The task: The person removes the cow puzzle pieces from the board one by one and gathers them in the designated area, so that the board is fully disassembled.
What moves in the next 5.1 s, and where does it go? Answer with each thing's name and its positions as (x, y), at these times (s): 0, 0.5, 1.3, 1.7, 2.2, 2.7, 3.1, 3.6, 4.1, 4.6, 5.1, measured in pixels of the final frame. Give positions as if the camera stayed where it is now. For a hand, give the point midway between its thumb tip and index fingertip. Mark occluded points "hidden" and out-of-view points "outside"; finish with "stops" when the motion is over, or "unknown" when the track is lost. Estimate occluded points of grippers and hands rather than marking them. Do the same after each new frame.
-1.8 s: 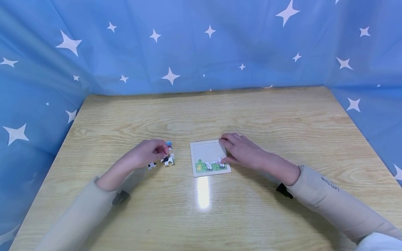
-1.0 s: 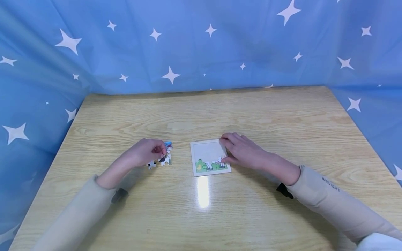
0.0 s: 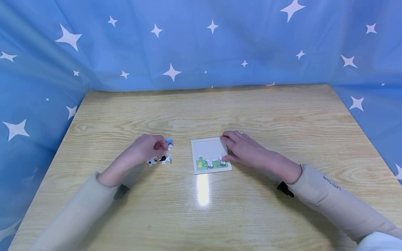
green and yellow grass puzzle piece: (202, 164) (202, 164) (202, 164) (202, 164) (202, 164) (202, 164) (202, 164) (202, 163) (202, 164) (201, 164) (190, 167)
left hand: (170, 153) (180, 155) (197, 159) (203, 162) (206, 165) (206, 167) (206, 166) (205, 166) (205, 166) (203, 159) (192, 160)
right hand: (226, 149) (226, 149) (226, 149) (226, 149) (226, 150) (223, 152) (224, 160) stops

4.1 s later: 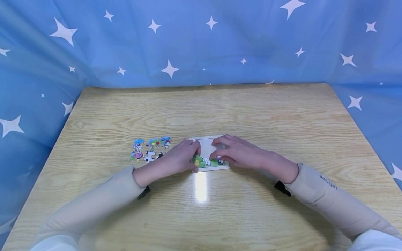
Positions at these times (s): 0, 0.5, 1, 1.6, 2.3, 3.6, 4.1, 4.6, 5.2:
green and yellow grass puzzle piece: (200, 162) (199, 162) (188, 165) (175, 167) (159, 168) (136, 170) stops
left hand: (202, 164) (201, 157) (189, 159) (179, 162) (162, 164) (140, 165) (136, 167) stops

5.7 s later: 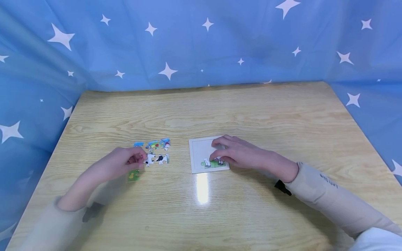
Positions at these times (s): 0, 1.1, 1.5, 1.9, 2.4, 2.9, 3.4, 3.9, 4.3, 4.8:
left hand: (149, 165) (174, 169) (183, 167) (191, 164) (200, 164) (206, 165) (208, 167) (208, 167) (209, 165) (209, 160)

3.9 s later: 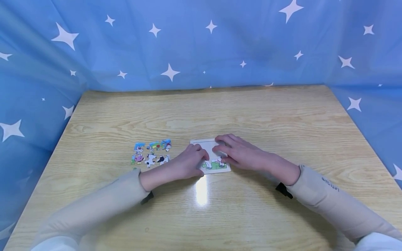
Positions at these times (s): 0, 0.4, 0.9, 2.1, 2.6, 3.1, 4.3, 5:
cow front legs puzzle piece: (211, 165) (211, 164) (210, 165) (180, 171) (170, 171) (159, 172) (150, 174) (151, 174)
left hand: (210, 168) (210, 167) (210, 162) (181, 168) (172, 168) (160, 169) (151, 170) (150, 168)

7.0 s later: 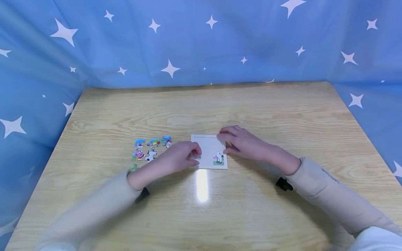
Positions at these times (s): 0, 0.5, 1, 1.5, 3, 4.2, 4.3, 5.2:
cow hind legs puzzle piece: (218, 159) (218, 159) (218, 159) (218, 160) (214, 162) (187, 162) (185, 163) (170, 164)
left hand: (203, 161) (213, 161) (216, 162) (218, 163) (216, 159) (189, 159) (188, 160) (175, 161)

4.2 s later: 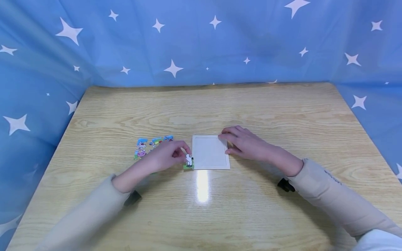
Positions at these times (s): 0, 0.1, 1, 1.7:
cow hind legs puzzle piece: (189, 162) (188, 162) (172, 164) (169, 164)
left hand: (192, 159) (190, 159) (177, 161) (173, 162)

